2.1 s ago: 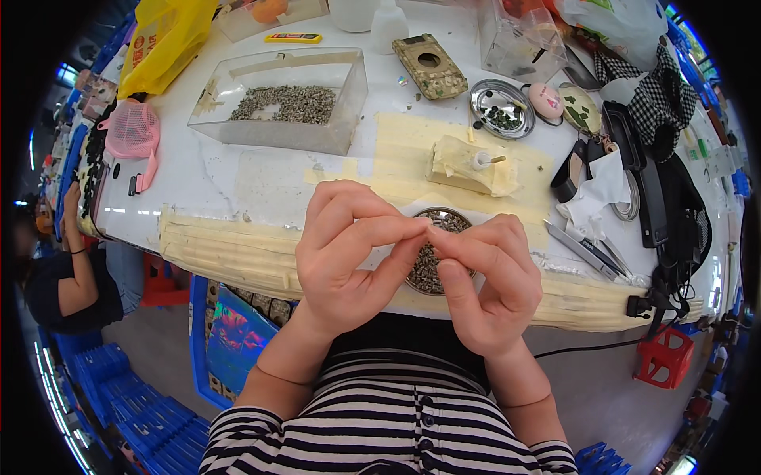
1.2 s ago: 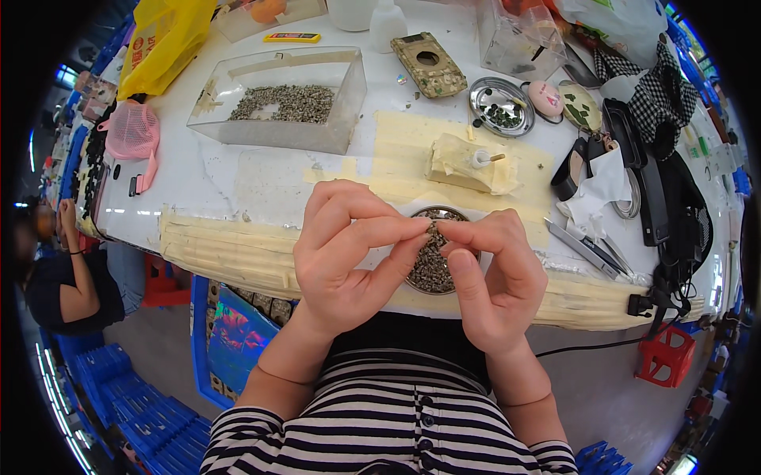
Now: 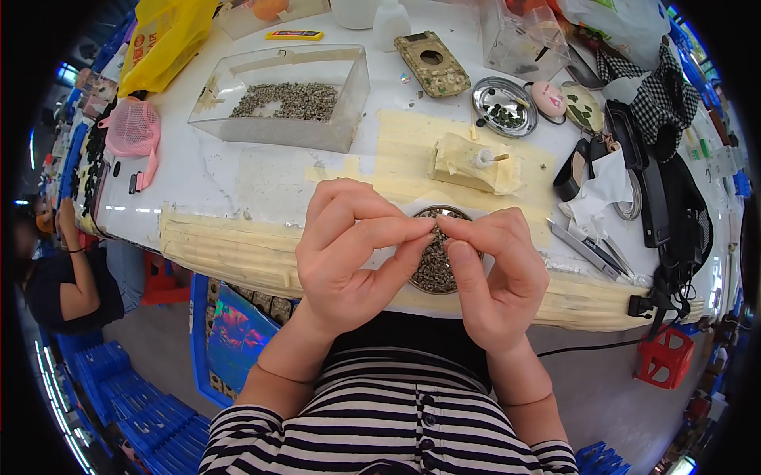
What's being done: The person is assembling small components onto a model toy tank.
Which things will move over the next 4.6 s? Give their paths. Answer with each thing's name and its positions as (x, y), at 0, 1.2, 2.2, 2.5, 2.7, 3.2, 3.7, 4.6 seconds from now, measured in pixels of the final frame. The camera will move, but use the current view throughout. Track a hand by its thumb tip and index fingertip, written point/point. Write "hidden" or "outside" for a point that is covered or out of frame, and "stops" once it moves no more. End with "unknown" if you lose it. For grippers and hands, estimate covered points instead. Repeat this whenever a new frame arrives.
left hand: (419, 235)/(423, 221) (418, 234)/(423, 218) (449, 234)/(461, 212) (445, 243)/(451, 228) (449, 251)/(455, 235) (453, 263)/(462, 245) (456, 261)/(458, 246) (454, 265)/(458, 256)
right hand: (445, 246)/(444, 222) (437, 261)/(437, 227) (476, 213)/(482, 220) (472, 225)/(478, 228) (473, 232)/(482, 232) (473, 238)/(479, 242) (475, 239)/(478, 242) (470, 251)/(482, 250)

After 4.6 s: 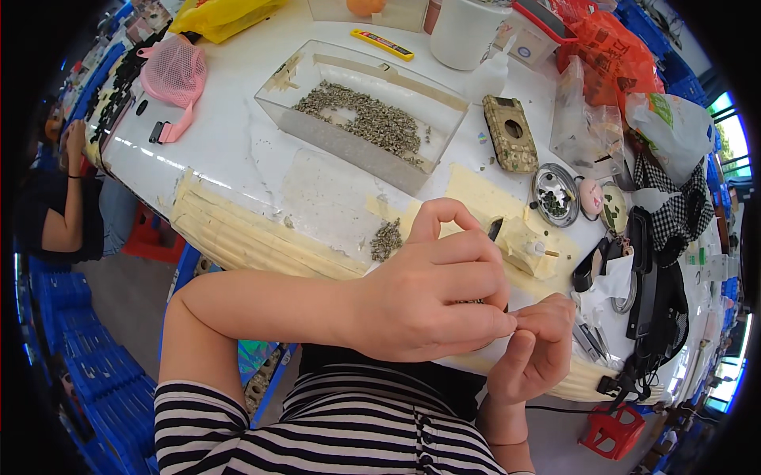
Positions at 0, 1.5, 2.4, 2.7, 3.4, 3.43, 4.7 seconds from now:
tiny grey model part: hidden (505, 304) (505, 294) (505, 291) (500, 278) (501, 278) (492, 283)
left hand: (491, 333)/(501, 330) (475, 301)/(496, 299) (474, 275)/(493, 271) (477, 285)/(501, 284) (473, 275)/(493, 272) stops
right hand: (506, 324)/(513, 323) (498, 319)/(512, 301) (490, 305)/(505, 279) (498, 302)/(504, 281) (495, 297)/(507, 279) (495, 297)/(506, 279) (470, 306)/(498, 275)

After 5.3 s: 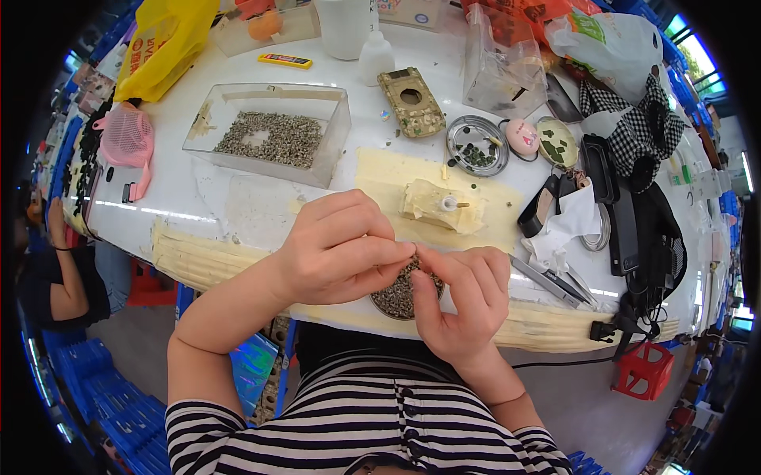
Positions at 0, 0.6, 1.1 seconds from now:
right hand: (413, 273)/(422, 249) (412, 270)/(414, 244) (476, 415)/(427, 405)

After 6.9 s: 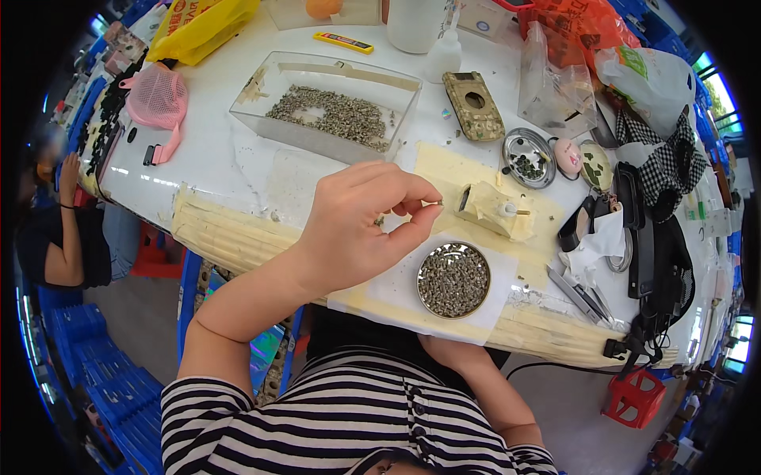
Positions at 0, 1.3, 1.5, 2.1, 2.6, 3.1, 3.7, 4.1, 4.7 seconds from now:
tiny grey model part: (440, 203) (482, 256) (481, 256) (470, 238) (469, 244) (478, 237) stops
thin wooden glue applicator stick: (522, 213) (522, 213) (522, 213) (522, 213) (522, 213) (522, 213) (520, 212) (513, 237) (506, 237)
left hand: (424, 209)/(430, 200) (460, 259)/(478, 249) (460, 259)/(478, 250) (448, 239)/(462, 230) (448, 244)/(462, 235) (456, 241)/(467, 230) (455, 236)/(465, 225) (458, 241)/(466, 227) (460, 244)/(467, 228)
right hand: (410, 332)/(414, 308) (485, 258)/(479, 257) (486, 256)/(480, 255) (497, 328)/(496, 315) outside (531, 318)/(542, 301) (524, 222)/(536, 213) (533, 241)/(538, 236) (527, 237)/(530, 235)

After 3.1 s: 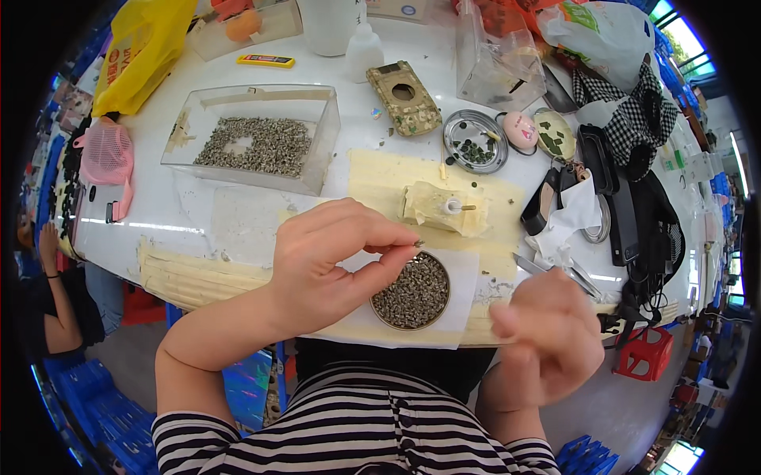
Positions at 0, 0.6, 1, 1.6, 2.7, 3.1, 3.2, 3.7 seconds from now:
thin wooden glue applicator stick: (467, 208) (463, 207) (455, 239) (449, 239) (464, 208) stops
right hand: (485, 327)/(489, 311) (473, 215)/(484, 203) (481, 237)/(486, 231) (474, 233)/(478, 231) (419, 264)/(419, 233) (420, 259)/(417, 254) (419, 258)/(425, 252) (416, 265)/(419, 245)

